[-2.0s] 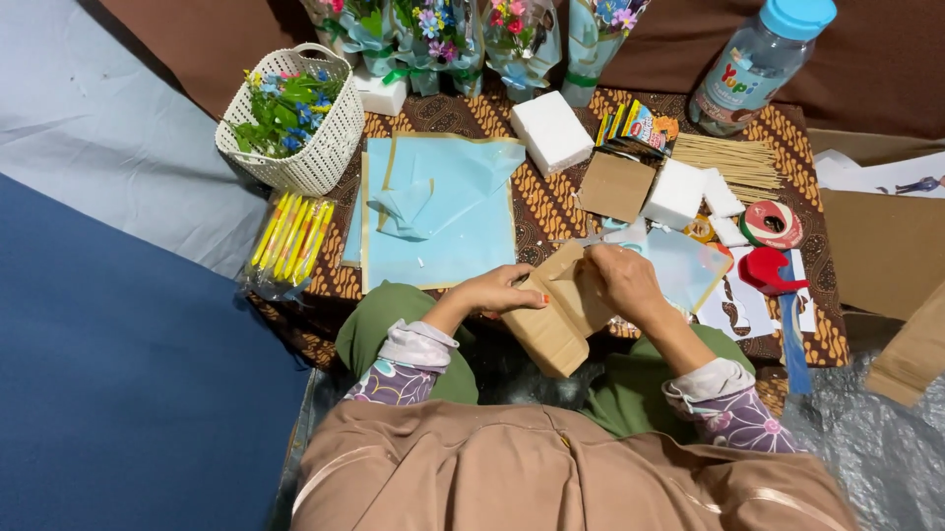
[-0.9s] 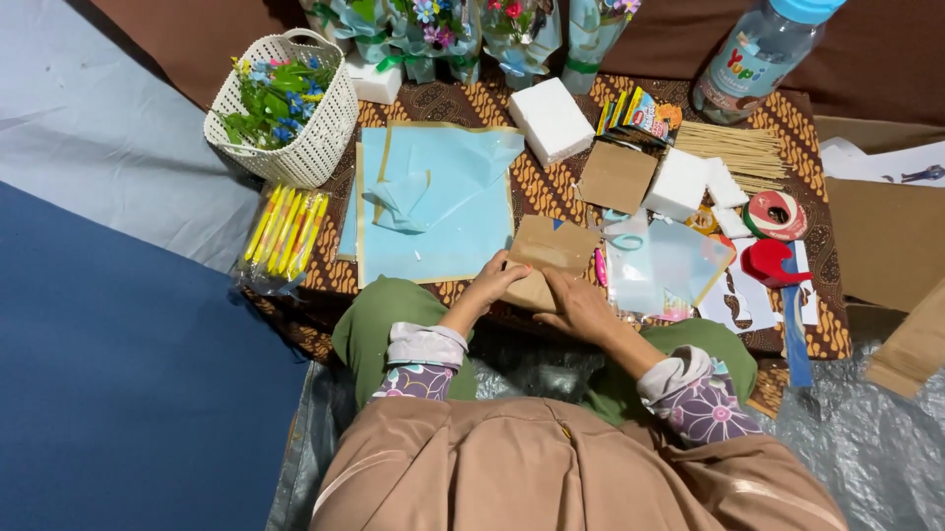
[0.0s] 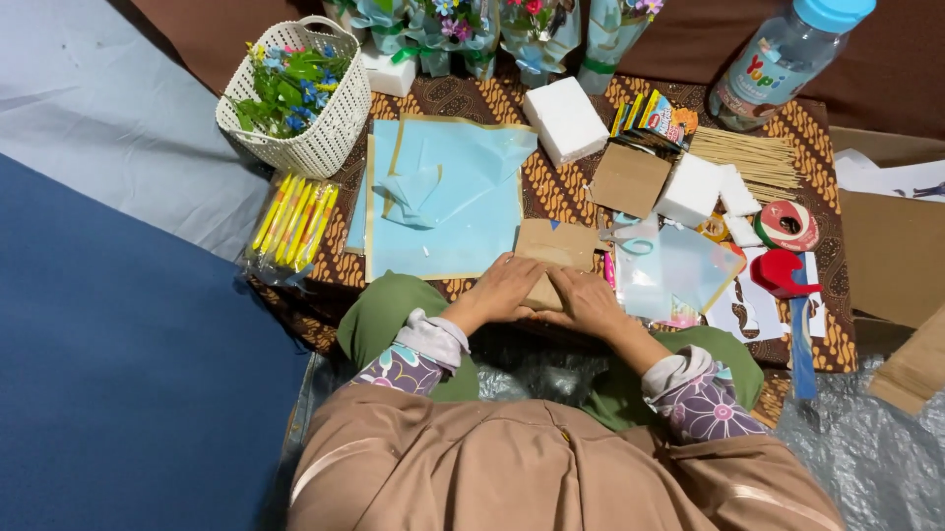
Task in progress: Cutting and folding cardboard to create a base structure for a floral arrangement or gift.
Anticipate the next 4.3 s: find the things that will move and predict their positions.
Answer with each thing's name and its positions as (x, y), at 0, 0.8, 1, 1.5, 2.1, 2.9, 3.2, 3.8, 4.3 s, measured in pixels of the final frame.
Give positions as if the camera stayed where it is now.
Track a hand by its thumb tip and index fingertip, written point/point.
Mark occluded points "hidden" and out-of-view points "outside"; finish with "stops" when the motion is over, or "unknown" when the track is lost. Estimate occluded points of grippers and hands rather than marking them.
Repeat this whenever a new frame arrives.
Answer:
creased brown cardboard strip: (552, 261) (556, 263) (557, 264) (558, 276) (561, 288) (546, 286) stops
left hand: (532, 315)/(544, 265) (529, 318)/(545, 274) (527, 312)/(542, 272) (527, 315)/(540, 272) (538, 287)/(542, 279) (530, 312)/(528, 291) (532, 311)/(540, 255) (540, 308)/(557, 269) (546, 298)/(557, 264)
right hand: (539, 318)/(550, 273) (545, 322)/(559, 282) (562, 302)/(555, 272) (578, 251)/(581, 246) (574, 272)/(579, 270) (556, 311)/(563, 277) (557, 307)/(563, 277) (562, 305)/(563, 272) (565, 320)/(563, 262)

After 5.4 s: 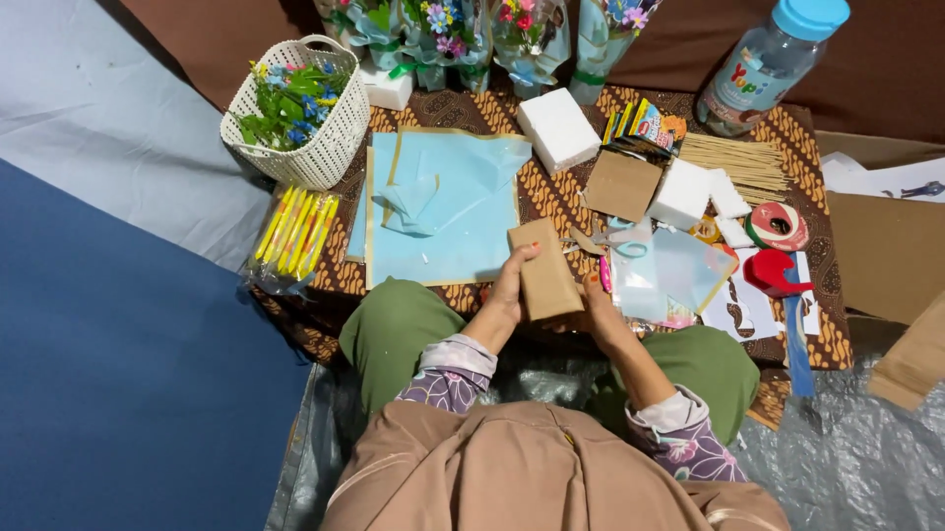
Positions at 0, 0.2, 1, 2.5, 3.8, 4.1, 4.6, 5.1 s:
creased brown cardboard strip: (545, 270) (532, 273) (549, 360) (580, 283) (571, 233) (568, 246) (569, 257) (569, 264)
white foam block: hidden hidden (545, 322) (585, 260) hidden (575, 222) (573, 246) (573, 253)
left hand: (538, 247)/(538, 251) (524, 242)/(531, 251) (554, 380)/(542, 314) (576, 291)/(557, 254) (578, 246)/(552, 246) (544, 272)/(515, 219) (552, 276)/(562, 222) (563, 294)/(562, 235)
right hand: (589, 269)/(560, 281) (569, 300)/(573, 271) (567, 365)/(575, 339) (564, 282)/(589, 242) (582, 186)/(583, 203) (562, 240)/(586, 210) (554, 268)/(587, 227) (562, 279)/(586, 234)

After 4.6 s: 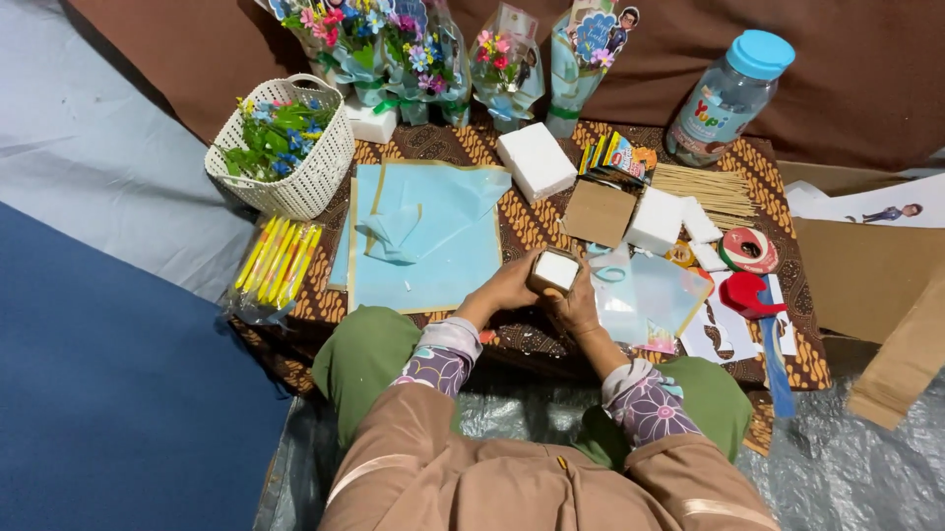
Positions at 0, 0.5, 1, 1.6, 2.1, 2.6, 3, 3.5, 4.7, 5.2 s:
creased brown cardboard strip: (552, 280) (552, 287) (543, 335) (515, 309) (535, 340) (530, 413) (543, 416) (539, 433) (545, 280) (535, 253)
white foam block: (555, 270) (555, 276) (545, 306) hidden hidden (523, 367) (543, 377) (536, 399) hidden hidden
left hand: (536, 299)/(544, 247) (547, 316)/(545, 259) (549, 361)/(537, 300) (504, 290)/(516, 298) (535, 330)/(533, 329) (542, 435)/(532, 375) (545, 419)/(558, 384) (538, 429)/(561, 397) (518, 240)/(511, 247) (520, 244)/(507, 240)
right hand: (538, 291)/(568, 252) (546, 302)/(568, 258) (541, 352)/(573, 276) (537, 356)/(556, 305) (544, 295)/(533, 278) (535, 399)/(532, 372) (552, 418)/(554, 388) (540, 438)/(547, 412) (545, 296)/(551, 279) (550, 272)/(558, 248)

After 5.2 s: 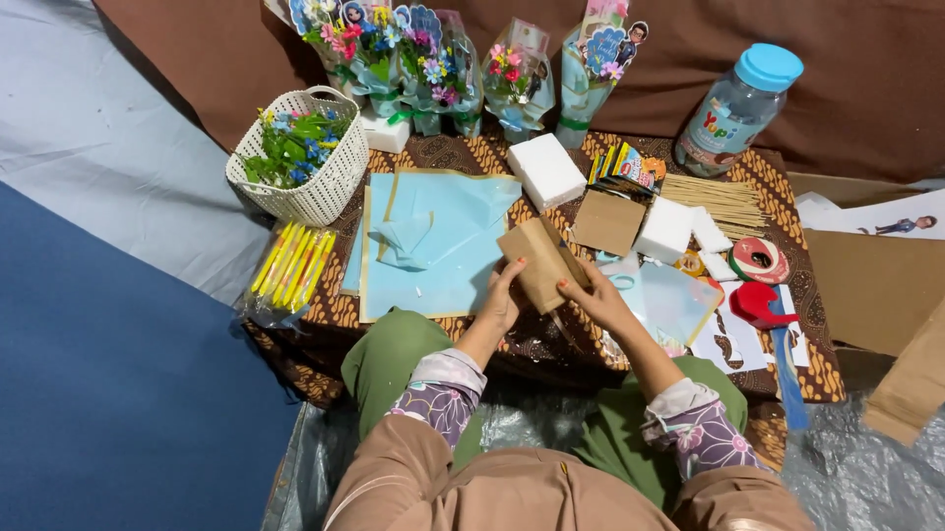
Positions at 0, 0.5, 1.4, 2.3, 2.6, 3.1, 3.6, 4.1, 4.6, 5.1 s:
creased brown cardboard strip: (540, 264) (551, 255) (587, 237) (578, 239) (577, 249) (538, 217) (472, 205) (486, 202) (490, 211) (441, 196)
white foam block: hidden hidden (551, 257) (554, 248) (554, 256) (611, 228) (546, 250) (536, 237) stops
scissors with light blue handles: (614, 274) (614, 274) (614, 274) (614, 274) (614, 274) (614, 274) (614, 274) (614, 274) (599, 276) (589, 278)
left hand: (525, 255)/(512, 251) (508, 251)/(511, 261) (549, 262)/(540, 245) (490, 251)/(491, 235) (500, 259)/(499, 239) (477, 263)/(456, 251) (458, 261)/(425, 270) (475, 280)/(456, 275) (486, 276)/(485, 275) (453, 264)/(452, 261)
right hand: (555, 282)/(563, 259) (596, 254)/(591, 244) (642, 241)/(636, 233) (631, 240)/(656, 214) (533, 276)/(571, 240) (591, 253)/(637, 219) (540, 267)/(563, 240) (508, 269)/(526, 251) (584, 260)/(573, 253) (610, 289)/(615, 273)

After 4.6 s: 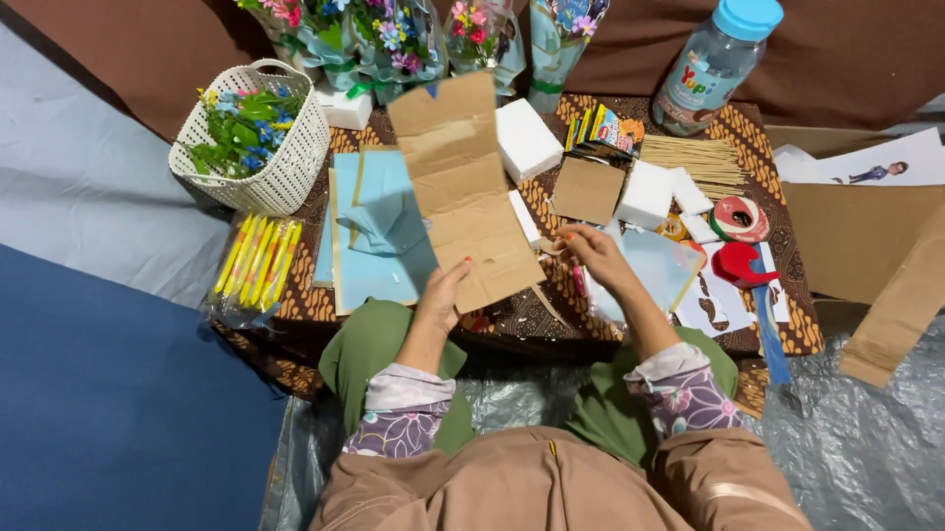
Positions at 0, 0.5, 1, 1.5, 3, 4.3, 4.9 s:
creased brown cardboard strip: (464, 192) (410, 179) (444, 194) (455, 200) (463, 165) stops
scissors with light blue handles: (578, 249) (575, 256) (582, 258) (596, 250) (549, 291) stops
translucent plastic sheet with gold edge: (656, 274) (639, 286) (626, 290) stops
left hand: (465, 261)/(464, 259) (429, 252)/(428, 248) (452, 261)/(450, 258) (458, 265)/(457, 263) (469, 234)/(461, 237) (466, 236)/(457, 233) (464, 237)/(455, 231)
right hand: (567, 237)/(554, 231) (593, 262)/(597, 245) (597, 279)/(606, 257) (610, 279)/(628, 248) (555, 303)/(550, 324) (554, 307)/(545, 328) (545, 312)/(546, 333)

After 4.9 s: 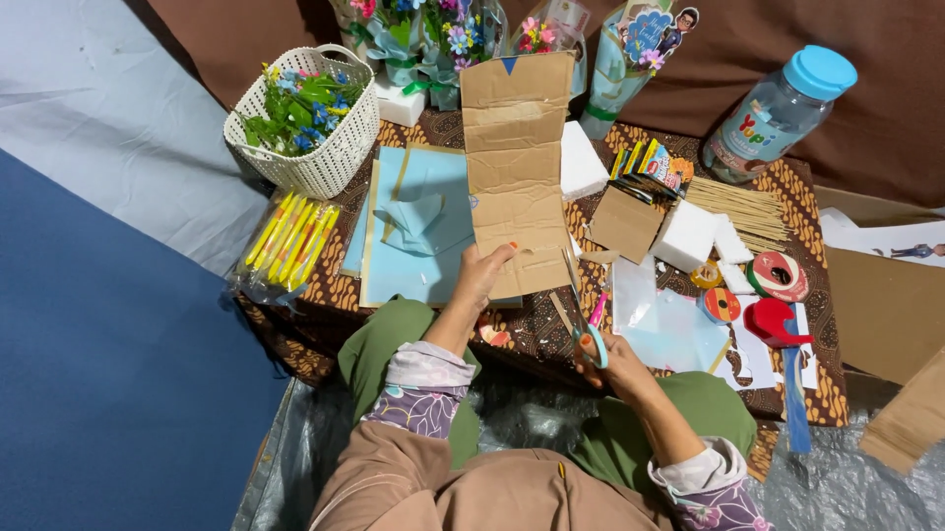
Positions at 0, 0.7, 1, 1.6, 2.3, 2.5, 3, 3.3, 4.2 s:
creased brown cardboard strip: (520, 177) (518, 175) (520, 180) (524, 181) (541, 196) (536, 196) (539, 202) (535, 203) (514, 234)
left hand: (514, 247)/(504, 240) (544, 260)/(556, 281) (553, 269)/(562, 295) (551, 273)/(562, 302) (568, 290)/(574, 317) (566, 290)/(572, 315) (571, 296)/(577, 325) (575, 313)/(582, 337) (501, 234)/(495, 241)

